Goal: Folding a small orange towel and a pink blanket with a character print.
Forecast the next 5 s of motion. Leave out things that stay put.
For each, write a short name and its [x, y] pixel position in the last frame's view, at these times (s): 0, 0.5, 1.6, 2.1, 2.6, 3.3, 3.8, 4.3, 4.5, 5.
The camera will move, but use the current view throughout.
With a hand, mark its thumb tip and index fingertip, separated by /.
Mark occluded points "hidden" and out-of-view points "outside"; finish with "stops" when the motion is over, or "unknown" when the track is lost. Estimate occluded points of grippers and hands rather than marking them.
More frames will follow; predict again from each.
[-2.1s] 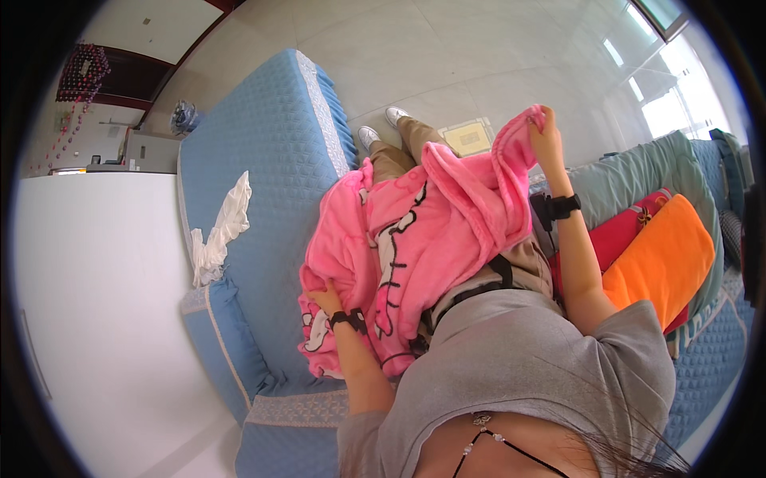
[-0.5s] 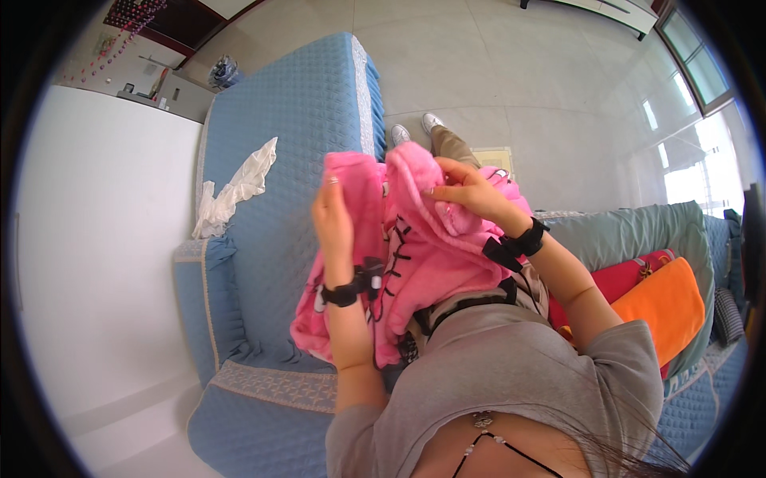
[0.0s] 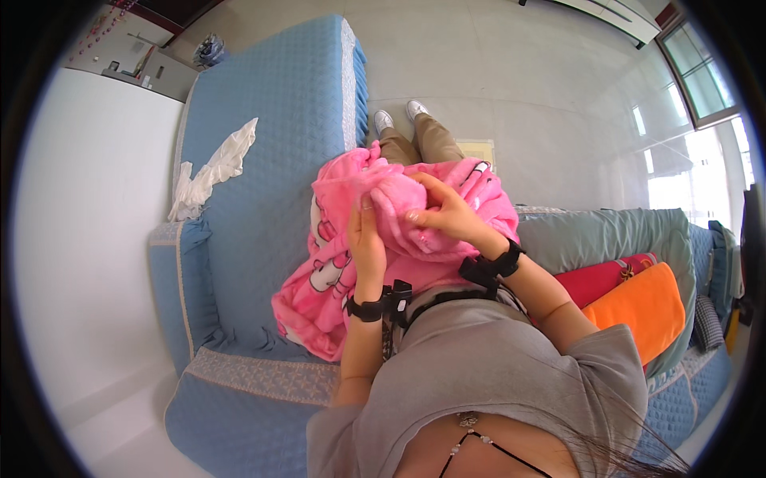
pink Hello Kitty blanket: [395, 245] [397, 235] [405, 218] [392, 239] [381, 245] [388, 261] [390, 247] [394, 242] stops
left hand: [368, 198]/[380, 184] [229, 262]/[223, 251] [314, 222]/[308, 211] [395, 184]/[362, 158] [146, 275]/[136, 264] [223, 343]/[214, 331] [330, 237]/[324, 224] [305, 219]/[300, 209] [299, 209]/[299, 200] [301, 203]/[294, 200]
right hand: [413, 212]/[407, 177] [580, 127]/[585, 118] [487, 99]/[483, 89] [405, 170]/[396, 159] [608, 23]/[605, 8] [653, 87]/[648, 79] [432, 238]/[431, 220] [458, 220]/[458, 214] [456, 220]/[457, 216] [463, 209]/[464, 208]

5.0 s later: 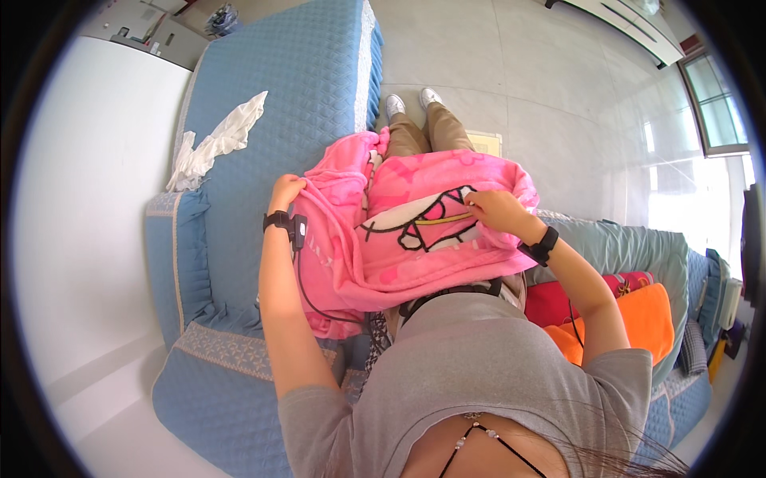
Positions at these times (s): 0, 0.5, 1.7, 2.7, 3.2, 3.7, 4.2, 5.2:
pink Hello Kitty blanket: [401, 229] [404, 229] [393, 233] [423, 206] [409, 215] stops
left hand: [307, 180]/[299, 176] [316, 203]/[313, 194] [289, 172]/[283, 169] [296, 259]/[304, 234] [317, 271]/[306, 262] [320, 272]/[309, 245] [329, 271]/[319, 249] [324, 269]/[324, 259]
right hand: [475, 205]/[475, 204] [474, 210]/[478, 209] [432, 221]/[426, 210] [355, 254]/[339, 212] [351, 241]/[336, 226] [359, 251]/[349, 235] [358, 247]/[352, 238] [362, 268]/[354, 254]

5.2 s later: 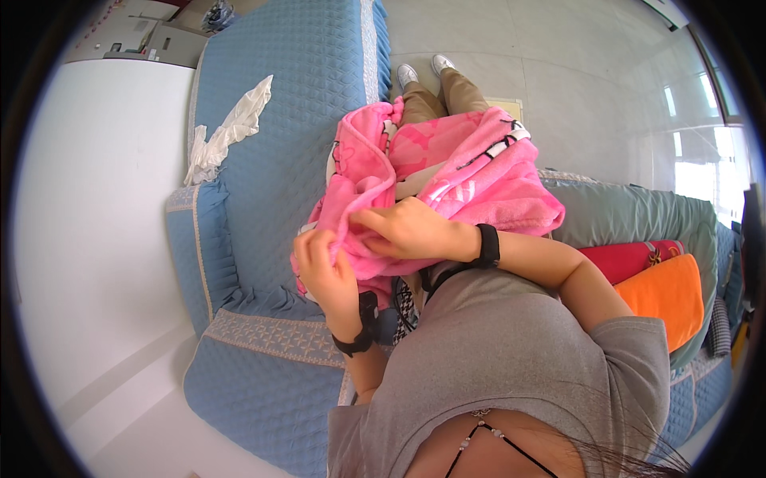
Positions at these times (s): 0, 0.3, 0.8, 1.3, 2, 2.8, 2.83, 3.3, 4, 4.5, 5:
pink Hello Kitty blanket: [419, 185] [418, 184] [421, 182] [418, 179] [419, 179] [394, 186] [388, 186] [328, 214] [364, 190] [395, 181] [398, 174]
left hand: [337, 246]/[335, 236] [344, 240]/[346, 212] [344, 221]/[324, 209] [333, 213]/[319, 208] [336, 213]/[328, 198] [193, 267]/[174, 260] [187, 283]/[169, 275] [160, 290]/[146, 295] [167, 359]/[164, 353] [322, 225]/[311, 218] [487, 151]/[474, 134]
right hand: [376, 242]/[367, 227] [375, 220]/[358, 197] [377, 217]/[369, 199] [383, 211]/[378, 191] [381, 227]/[369, 213] [367, 254]/[346, 201] [365, 246]/[348, 195] [382, 112]/[382, 106] [366, 281]/[359, 268] [409, 259]/[404, 244] [494, 243]/[480, 222]

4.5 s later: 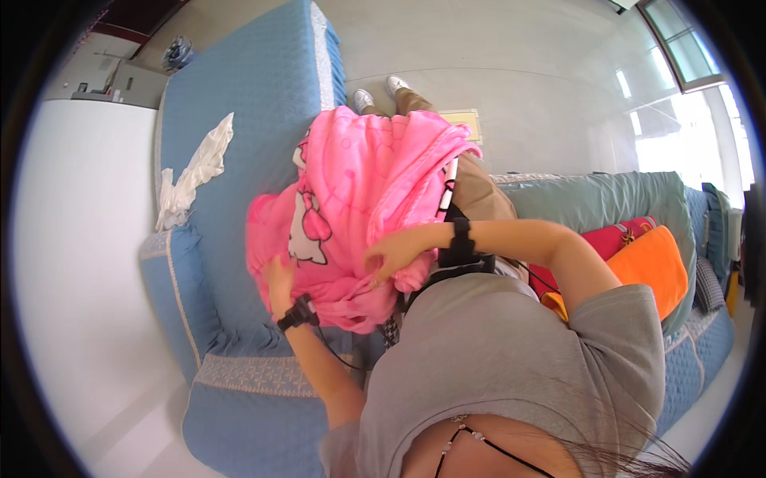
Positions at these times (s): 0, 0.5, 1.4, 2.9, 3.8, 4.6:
pink Hello Kitty blanket: [359, 209] [361, 201] [347, 195] [343, 213] [339, 217] [348, 216]
left hand: [294, 262]/[282, 257] [446, 166]/[430, 152] [387, 194]/[375, 197] [420, 178]/[420, 166] [360, 168]/[357, 158] [409, 163]/[409, 148]
right hand: [384, 284]/[377, 270] [465, 254]/[448, 236] [435, 191]/[444, 178] [433, 172]/[430, 163] [449, 187]/[432, 165] [457, 156]/[453, 142]

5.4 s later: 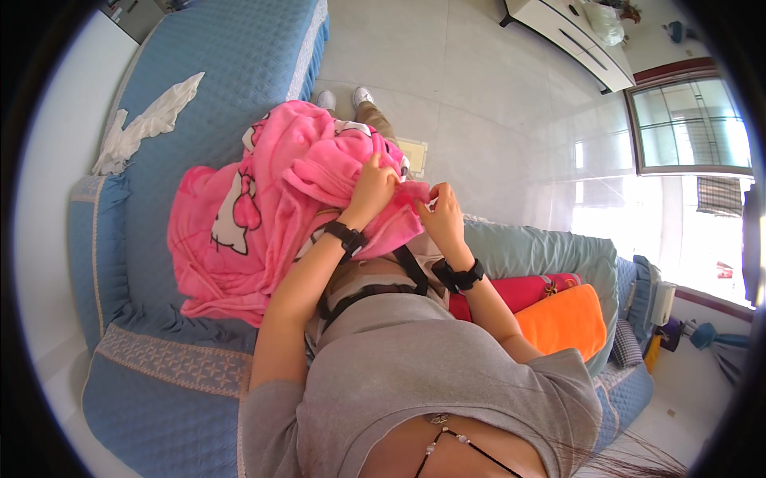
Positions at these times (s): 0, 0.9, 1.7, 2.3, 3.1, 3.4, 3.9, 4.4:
pink Hello Kitty blanket: [293, 203] [291, 199] [286, 202] [281, 209] [305, 186] [310, 186] [302, 207] [293, 213]
left hand: [393, 170]/[395, 173] [380, 182]/[385, 169] [379, 157]/[377, 133] [370, 173]/[379, 160] [286, 213]/[287, 194] [293, 206]/[294, 190] [238, 313]/[236, 314] [222, 264]/[209, 275]
right hand: [422, 199]/[439, 191] [434, 171]/[433, 160] [416, 184]/[407, 165] [404, 177]/[399, 156] [522, 90]/[528, 77] [554, 98]/[559, 84] [587, 90]/[587, 83] [574, 98]/[574, 89]

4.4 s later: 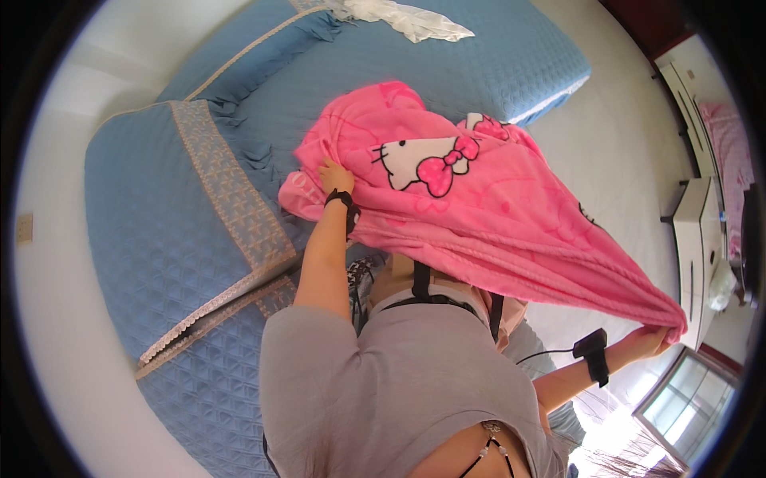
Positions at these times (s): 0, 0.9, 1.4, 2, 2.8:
pink Hello Kitty blanket: [473, 203] [468, 202] [504, 198] [510, 211] [510, 218]
left hand: [350, 164]/[331, 160] [305, 158]/[299, 149] [484, 234]/[504, 204] [480, 176]/[483, 165] [503, 215]/[501, 203]
right hand: [677, 321]/[681, 315] [661, 323]/[671, 311] [585, 264]/[592, 245] [589, 288]/[600, 271] [594, 294]/[605, 278]

